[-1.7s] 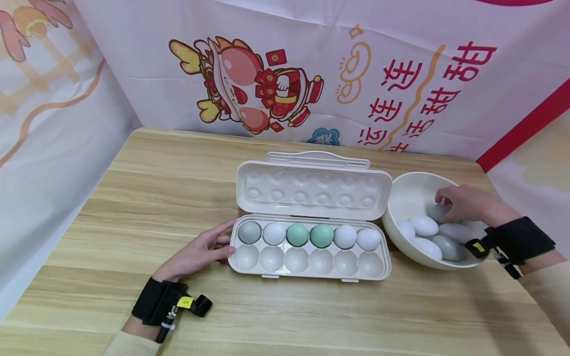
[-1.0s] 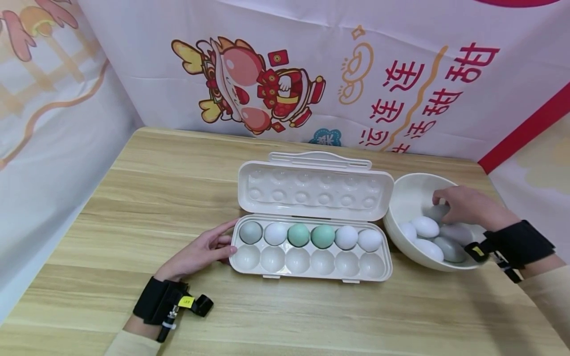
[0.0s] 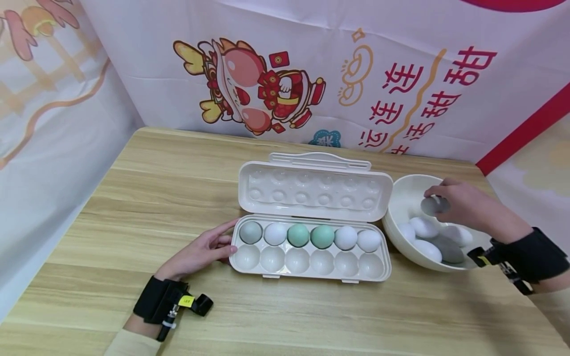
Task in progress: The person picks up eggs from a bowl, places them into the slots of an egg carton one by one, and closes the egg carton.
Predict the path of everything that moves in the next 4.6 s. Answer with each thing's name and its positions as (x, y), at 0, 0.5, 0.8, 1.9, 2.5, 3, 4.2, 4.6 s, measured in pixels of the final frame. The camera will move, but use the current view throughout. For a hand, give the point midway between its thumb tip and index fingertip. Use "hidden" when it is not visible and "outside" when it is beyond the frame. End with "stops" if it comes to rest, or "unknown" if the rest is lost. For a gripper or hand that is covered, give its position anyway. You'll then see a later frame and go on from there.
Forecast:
grey-green egg: (434, 206) (428, 207) (420, 208) (386, 220) (370, 224) (350, 225) (293, 240) (272, 245)
right hand: (424, 210) (418, 212) (412, 212) (380, 224) (363, 228) (344, 226) (286, 242) (267, 245)

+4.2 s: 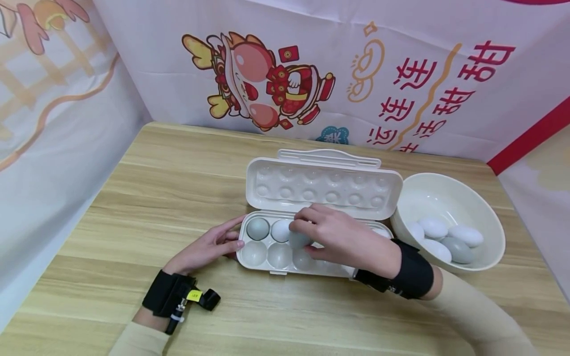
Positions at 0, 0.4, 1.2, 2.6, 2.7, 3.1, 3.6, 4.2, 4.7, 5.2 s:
grey-green egg: (301, 237) (279, 242) (254, 249) stops
right hand: (293, 239) (275, 242) (249, 246) (249, 251) (255, 250) (267, 247) (279, 243) (298, 238) (323, 234) (343, 233)

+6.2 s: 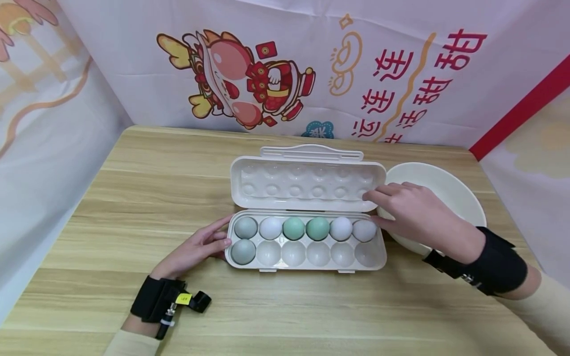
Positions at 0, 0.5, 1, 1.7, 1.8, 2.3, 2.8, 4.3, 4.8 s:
white egg: (400, 221) (400, 221) (400, 221) (400, 221) (400, 221) (400, 221) (399, 218) (401, 209) (401, 208)
right hand: (362, 212) (378, 206) (389, 201) (392, 215) (392, 217) (392, 225) (388, 224) (392, 215) (392, 212)

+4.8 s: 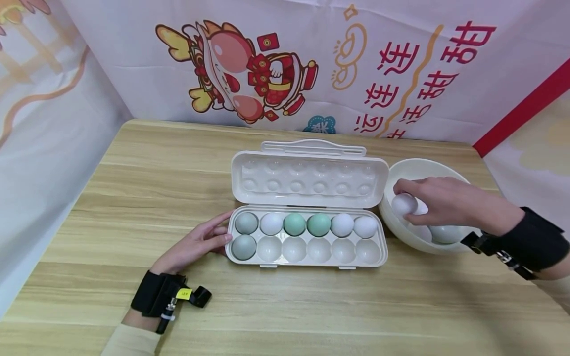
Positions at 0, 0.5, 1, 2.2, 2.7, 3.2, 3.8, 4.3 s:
white egg: (405, 205) (399, 208) (384, 220) (341, 236) (320, 241) (298, 245) (275, 247) (269, 249)
right hand: (395, 209) (389, 213) (375, 222) (334, 240) (314, 243) (294, 246) (270, 246) (265, 247)

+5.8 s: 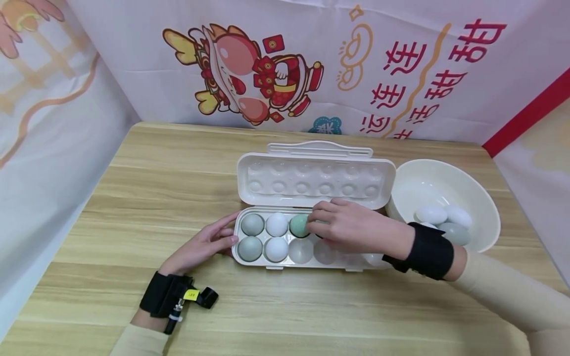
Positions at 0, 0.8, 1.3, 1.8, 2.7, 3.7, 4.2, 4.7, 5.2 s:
white egg: (430, 215) (430, 215) (430, 215) (430, 215) (425, 212) (421, 210) (420, 205) stops
right hand: (312, 233) (353, 212) (377, 206) (396, 206) (412, 216) (412, 211) (409, 209) stops

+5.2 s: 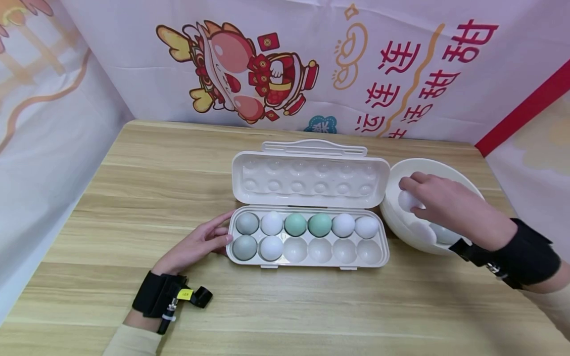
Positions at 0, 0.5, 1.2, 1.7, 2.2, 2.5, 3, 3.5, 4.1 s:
white egg: (411, 201) (403, 203) (378, 213) (357, 219) (337, 229) (326, 234) (300, 243) (295, 250) (293, 252)
right hand: (401, 205) (395, 208) (372, 215) (352, 222) (333, 231) (321, 236) (298, 240) (294, 243) (290, 243)

